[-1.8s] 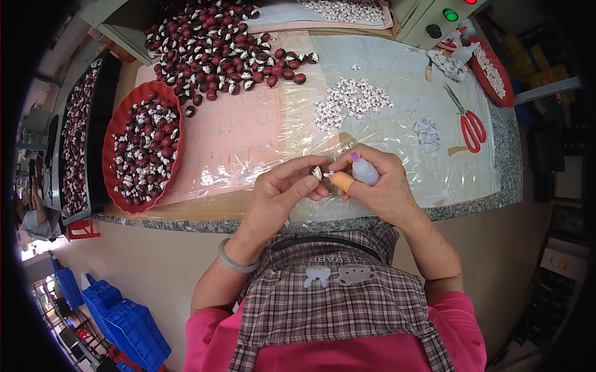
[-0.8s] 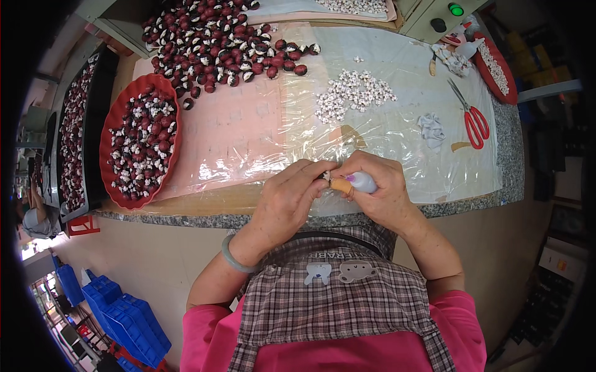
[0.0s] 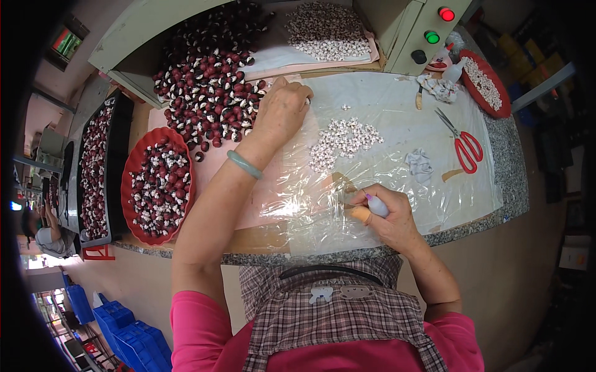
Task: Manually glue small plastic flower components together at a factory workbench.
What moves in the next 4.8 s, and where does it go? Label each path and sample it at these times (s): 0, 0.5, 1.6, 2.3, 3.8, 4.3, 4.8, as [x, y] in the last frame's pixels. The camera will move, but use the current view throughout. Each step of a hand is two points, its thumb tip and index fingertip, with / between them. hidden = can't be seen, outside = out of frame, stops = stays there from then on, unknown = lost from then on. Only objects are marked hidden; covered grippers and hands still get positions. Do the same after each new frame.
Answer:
glue bottle with purple nozzle: [377, 206] [383, 195] [373, 209] [406, 184] [368, 209] [365, 224] [362, 226]
red, black and white plastic bud: [306, 100] [306, 186] [315, 210] [309, 207] [324, 212] [327, 219] [323, 221]
left hand: [304, 104]/[307, 94] [298, 189]/[309, 171] [309, 211]/[319, 198] [302, 208]/[311, 195] [322, 217]/[331, 202] [326, 226]/[332, 209] [322, 227]/[328, 210]
right hand: [353, 211]/[358, 200] [374, 200]/[371, 185] [368, 214]/[377, 181] [396, 192]/[408, 170] [341, 215]/[341, 209] [338, 223]/[343, 217] [333, 225]/[336, 217]

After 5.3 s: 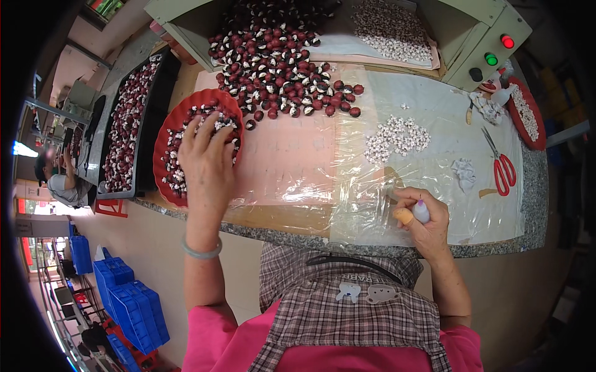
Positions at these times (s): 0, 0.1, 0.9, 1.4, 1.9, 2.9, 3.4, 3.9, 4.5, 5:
glue bottle with purple nozzle: [421, 211] [421, 213] [420, 200] [430, 196] [430, 201] [424, 210] [446, 181] [433, 150] [430, 167] [412, 199]
red, black and white plastic bud: hidden hidden [341, 175] [359, 197] [367, 202] [369, 206] [359, 202] [361, 203] [363, 201] [370, 204]
left hand: [229, 142]/[234, 127] [263, 134]/[267, 121] [339, 173]/[342, 163] [353, 198]/[365, 186] [359, 205]/[368, 190] [362, 207]/[372, 194] [351, 202]/[362, 187] [352, 206]/[363, 192] [359, 204]/[368, 189] [367, 211]/[374, 193]
right hand: [395, 212]/[398, 195] [395, 214]/[398, 196] [413, 205]/[415, 188] [420, 199]/[432, 183] [418, 208]/[433, 174] [415, 214]/[430, 179] [436, 189]/[441, 168] [420, 152]/[431, 146] [412, 173]/[409, 173] [389, 199]/[389, 200]

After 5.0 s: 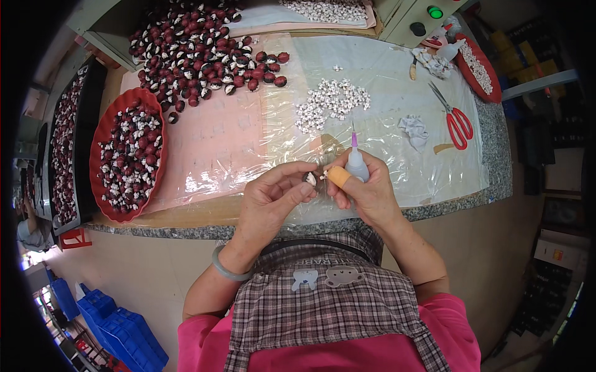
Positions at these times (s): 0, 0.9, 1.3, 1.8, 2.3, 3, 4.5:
glue bottle with purple nozzle: [357, 166] [353, 195] [368, 173] [374, 177] [375, 164] [385, 171] [354, 132]
red, black and white plastic bud: [310, 179] [315, 187] [263, 137] hidden hidden hidden hidden
red, black and white plastic bud: [280, 81] [280, 81] [280, 81] [281, 79] [293, 157] [304, 171] [274, 173]
tiny white plastic flower: [324, 174] [318, 185] [262, 138] hidden hidden hidden hidden
left hand: [308, 187]/[312, 166] [314, 193]/[315, 174] [270, 140]/[275, 124] [282, 91]/[287, 74] [292, 164]/[301, 141] [300, 174]/[308, 155] [268, 173]/[281, 159]
right hand: [331, 170]/[331, 171] [326, 188]/[325, 184] [341, 174]/[337, 154] [350, 178]/[350, 163] [367, 168]/[363, 147] [383, 178]/[392, 134] [337, 139]/[338, 125]

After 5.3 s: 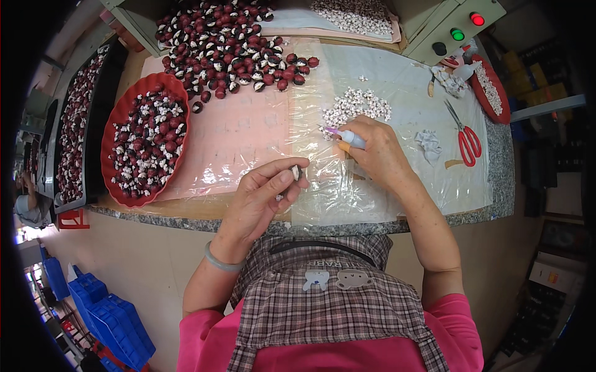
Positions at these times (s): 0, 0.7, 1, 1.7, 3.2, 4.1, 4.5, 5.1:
glue bottle with purple nozzle: [353, 139] [370, 181] [366, 184] [360, 197] outside outside [376, 174] [404, 173]
red, black and white plastic bud: [296, 172] [316, 179] [319, 180] [318, 186] hidden hidden hidden hidden
red, black and white plastic bud: hidden hidden hidden hidden hidden [298, 161] [303, 161] [313, 169]
left hand: [290, 171]/[305, 161] [312, 180]/[322, 164] [316, 183]/[325, 168] [319, 191]/[325, 176] [297, 84]/[305, 74] [299, 165]/[300, 139] [301, 170]/[306, 143] [310, 176]/[316, 153]
right hand: [345, 145]/[344, 132] [338, 188]/[336, 175] [334, 189]/[338, 179] [331, 196]/[332, 187] unknown

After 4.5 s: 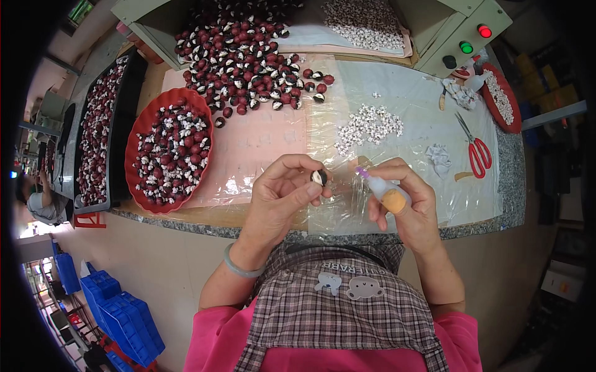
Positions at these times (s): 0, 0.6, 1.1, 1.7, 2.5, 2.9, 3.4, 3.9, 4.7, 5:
glue bottle with purple nozzle: [384, 190] [409, 189] [402, 194] [394, 197] [433, 145] [410, 139] [417, 138] [397, 176] [387, 201] [387, 213]
red, black and white plastic bud: [319, 178] [327, 184] [330, 184] [331, 187] [327, 187] [326, 189] [328, 190] [341, 191] [348, 202] [351, 206]
tiny white plastic flower: hidden hidden hidden hidden hidden hidden hidden [363, 184] [350, 201] [354, 204]
left hand: [316, 186]/[321, 161] [324, 191]/[330, 169] [327, 191]/[332, 171] [327, 194]/[333, 174] [322, 192]/[329, 176] [322, 193]/[329, 177] [324, 194]/[331, 178] [336, 195]/[344, 178] [346, 209]/[351, 188] [348, 211]/[355, 193]
right hand: [386, 192]/[378, 174] [387, 199]/[407, 170] [395, 199]/[406, 163] [376, 207]/[395, 172] [416, 143]/[420, 133] [405, 139]/[402, 130] [404, 140]/[404, 134] [372, 185]/[368, 179] [357, 203]/[361, 199] [358, 209]/[364, 203]

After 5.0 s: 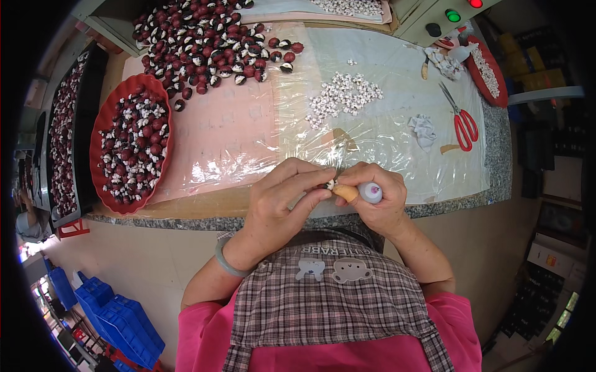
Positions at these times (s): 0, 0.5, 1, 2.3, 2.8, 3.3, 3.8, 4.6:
glue bottle with purple nozzle: [371, 193] [366, 182] [373, 173] [392, 152] [394, 158] [388, 164] [382, 171] [380, 123]
left hand: [326, 192]/[332, 171] [322, 184]/[327, 166] [254, 88]/[260, 73] [299, 157]/[312, 140] [306, 163]/[315, 144] [310, 165]/[318, 151] [310, 168]/[316, 152] [294, 162]/[306, 145]
right hand: [337, 189]/[343, 182] [332, 182]/[337, 173] [343, 177]/[343, 159] [383, 153]/[393, 131] [387, 162]/[397, 124] [377, 169]/[390, 130] [364, 179]/[383, 144] [364, 126]/[372, 118]

